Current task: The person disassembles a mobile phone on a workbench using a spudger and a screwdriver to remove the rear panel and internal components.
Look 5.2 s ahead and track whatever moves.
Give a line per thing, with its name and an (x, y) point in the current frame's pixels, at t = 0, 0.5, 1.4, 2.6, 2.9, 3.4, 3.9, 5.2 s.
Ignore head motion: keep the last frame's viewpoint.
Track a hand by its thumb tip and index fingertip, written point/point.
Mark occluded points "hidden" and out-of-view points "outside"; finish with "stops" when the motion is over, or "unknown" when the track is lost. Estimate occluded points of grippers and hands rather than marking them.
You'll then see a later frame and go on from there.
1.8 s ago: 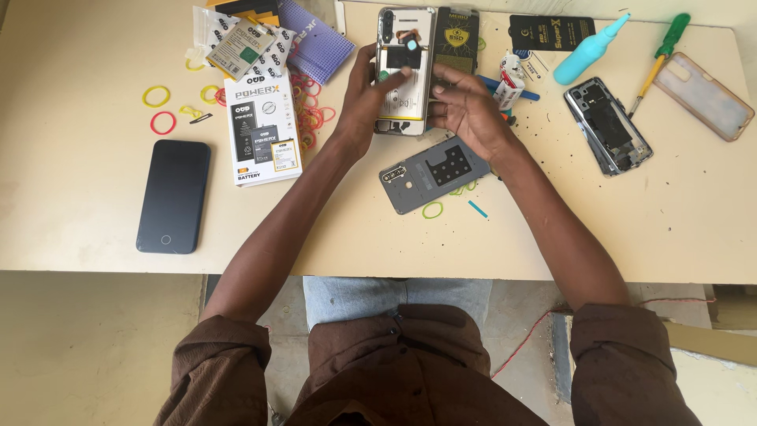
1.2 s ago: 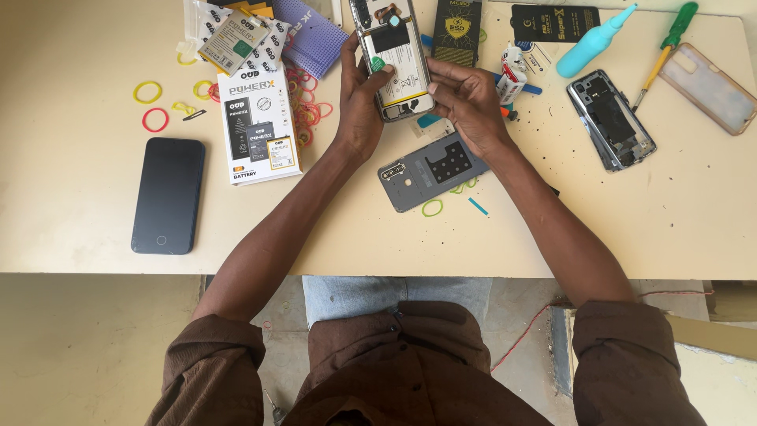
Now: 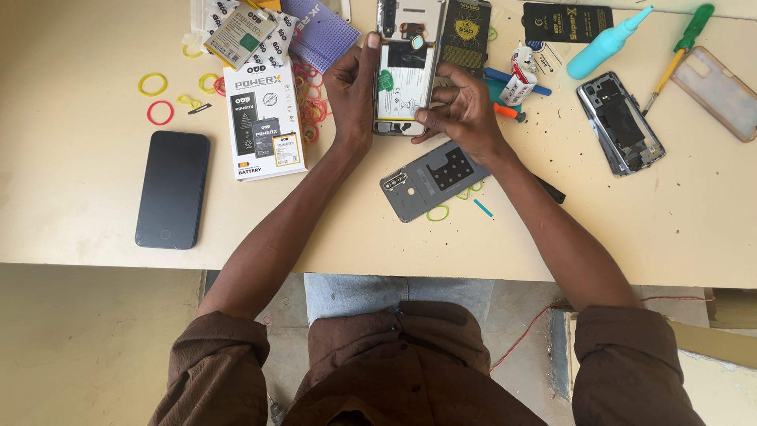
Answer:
smartphone with exposed battery: (407, 66) (399, 73) (410, 107) (388, 71) (385, 63) (395, 64) (395, 55) (381, 51)
black-handled pry blade: (545, 187) (545, 187) (545, 187) (545, 187) (545, 187) (519, 155) (509, 49) (514, 74)
left hand: (371, 42)/(381, 76) (355, 36)/(375, 69) (387, 38)/(378, 55) (352, 39)/(400, 30) (357, 37)/(395, 29) (389, 53)/(391, 34) (406, 61)/(410, 42) (406, 73)/(401, 49)
right hand: (417, 114)/(420, 70) (415, 119)/(414, 81) (442, 113)/(423, 86) (466, 59)/(462, 57) (510, 145)/(517, 128) (487, 136)/(491, 114) (502, 61)/(477, 32) (448, 86)/(455, 75)

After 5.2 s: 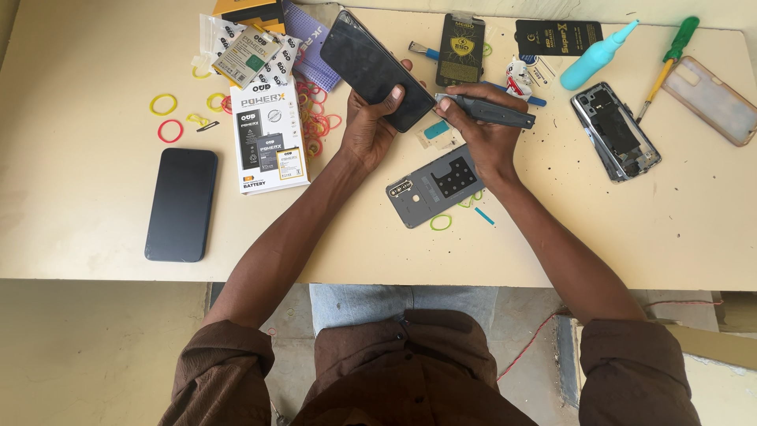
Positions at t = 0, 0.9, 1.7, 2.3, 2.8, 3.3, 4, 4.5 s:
smartphone with exposed battery: (377, 71) (374, 72) (378, 74) (390, 84) (398, 94) (394, 96) (412, 110) (412, 110)
black-handled pry blade: (486, 110) (473, 126) (455, 138) (452, 138) (461, 133) (466, 134) (481, 113) (477, 117)
left hand: (402, 91)/(397, 68) (393, 83)/(389, 70) (404, 90)/(402, 77) (407, 94)/(412, 84) (404, 91)/(406, 81) (400, 87)/(400, 77) (421, 103)/(418, 88) (423, 103)/(421, 88)

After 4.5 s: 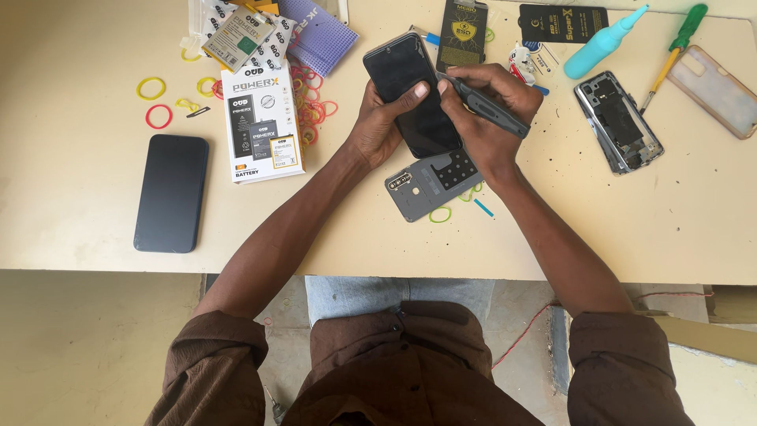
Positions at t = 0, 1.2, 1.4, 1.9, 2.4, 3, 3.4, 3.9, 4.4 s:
smartphone with exposed battery: (412, 96) (424, 98) (416, 91) (417, 95) (404, 105) stops
black-handled pry blade: (485, 105) (515, 74) (524, 76) (487, 74) (516, 61) (510, 79) (499, 104) (505, 108) (513, 79)
left hand: (422, 89)/(421, 73) (446, 94)/(441, 69) (441, 88)/(432, 68) (434, 85)/(429, 65) (421, 88)/(420, 64) (423, 90)/(419, 69) (436, 95)/(422, 76) (440, 114)/(421, 86) (436, 95)/(415, 79)
right hand: (443, 83)/(453, 71) (478, 49)/(482, 49) (502, 38)/(492, 33) (478, 51)/(464, 37) (498, 47)/(485, 43) (461, 70)/(466, 58) (453, 78)/(460, 70) (451, 83)/(458, 74) (463, 73)/(461, 67)

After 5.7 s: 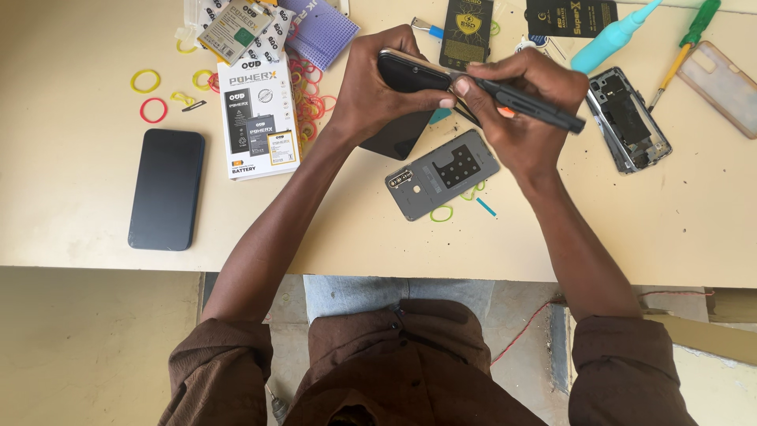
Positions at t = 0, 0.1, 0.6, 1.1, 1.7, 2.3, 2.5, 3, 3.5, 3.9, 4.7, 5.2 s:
smartphone with exposed battery: (405, 103) (405, 101) (405, 98) (408, 127) (446, 67) (438, 44) (439, 24) (385, 50) (389, 64) (389, 68) (396, 78) (397, 75)
black-handled pry blade: (520, 102) (510, 112) (525, 94) (508, 90) (544, 90) (532, 100) (546, 89) (498, 99) (506, 91) (510, 96) (488, 107) (501, 100)
left hand: (451, 99)/(411, 77) (452, 98)/(412, 77) (451, 97)/(415, 70) (442, 130)/(421, 69) (418, 100)/(412, 70) (400, 43)/(394, 33) (398, 42)/(386, 21) (410, 53)/(398, 5) (414, 69)/(408, 51) (411, 72)/(410, 54) (428, 86)/(425, 69) (428, 83)/(424, 68)
right hand: (460, 76)/(477, 74) (459, 82)/(475, 82) (469, 76)/(482, 70) (455, 82)/(464, 71) (500, 58)/(516, 49) (497, 62)/(515, 54) (504, 56)/(520, 50) (454, 78)/(464, 69) (465, 69)/(472, 59) (469, 72)/(475, 61) (466, 66)/(476, 58) (473, 63)/(481, 60)

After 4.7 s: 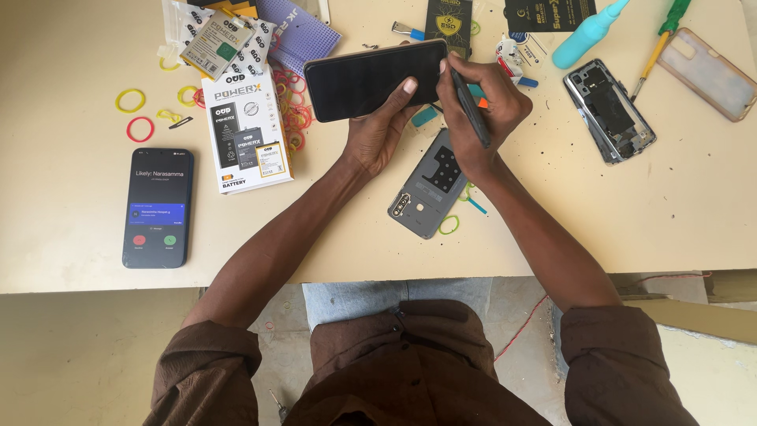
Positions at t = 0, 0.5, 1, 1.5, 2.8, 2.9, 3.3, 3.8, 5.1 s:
smartphone with exposed battery: (377, 80) (379, 77) (381, 78) (372, 70) (352, 59) (352, 58) (349, 58) (350, 61) (362, 55)
black-handled pry blade: (470, 105) (482, 97) (481, 98) (499, 89) (476, 111) (464, 121) (462, 117) (454, 128) (477, 95)
left hand: (409, 86)/(407, 70) (410, 84)/(405, 69) (414, 88)/(407, 68) (407, 82)/(395, 54) (388, 75)/(372, 51) (388, 75)/(373, 52) (385, 73)/(373, 52) (388, 74)/(378, 51) (390, 71)/(362, 41)
right hand: (445, 66)/(453, 57) (452, 62)/(459, 58) (456, 58)/(462, 60) (456, 62)/(464, 61) (428, 90)/(436, 89) (426, 93)/(433, 90) (422, 93)/(428, 92) (421, 95)/(428, 95) (428, 89)/(432, 81)

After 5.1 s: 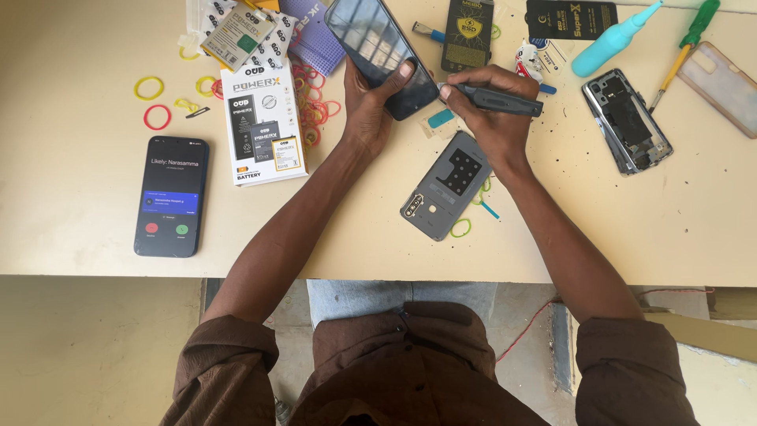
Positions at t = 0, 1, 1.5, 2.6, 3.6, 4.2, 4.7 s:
smartphone with exposed battery: (381, 54) (382, 54) (385, 57) (401, 59) (400, 59) (386, 57) (388, 59)
black-handled pry blade: (494, 99) (483, 101) (491, 87) (466, 88) (477, 79) (472, 98) (452, 140)
left hand: (408, 71)/(381, 40) (415, 74)/(395, 48) (415, 69)/(392, 43) (428, 81)/(401, 33) (426, 82)/(397, 29) (408, 66)/(380, 30) (398, 52)/(385, 31)
right hand: (446, 91)/(451, 83) (441, 82)/(446, 76) (457, 70)/(456, 68) (443, 102)/(442, 93) (436, 104)/(440, 95) (445, 140)/(444, 130) (447, 168)/(434, 153)

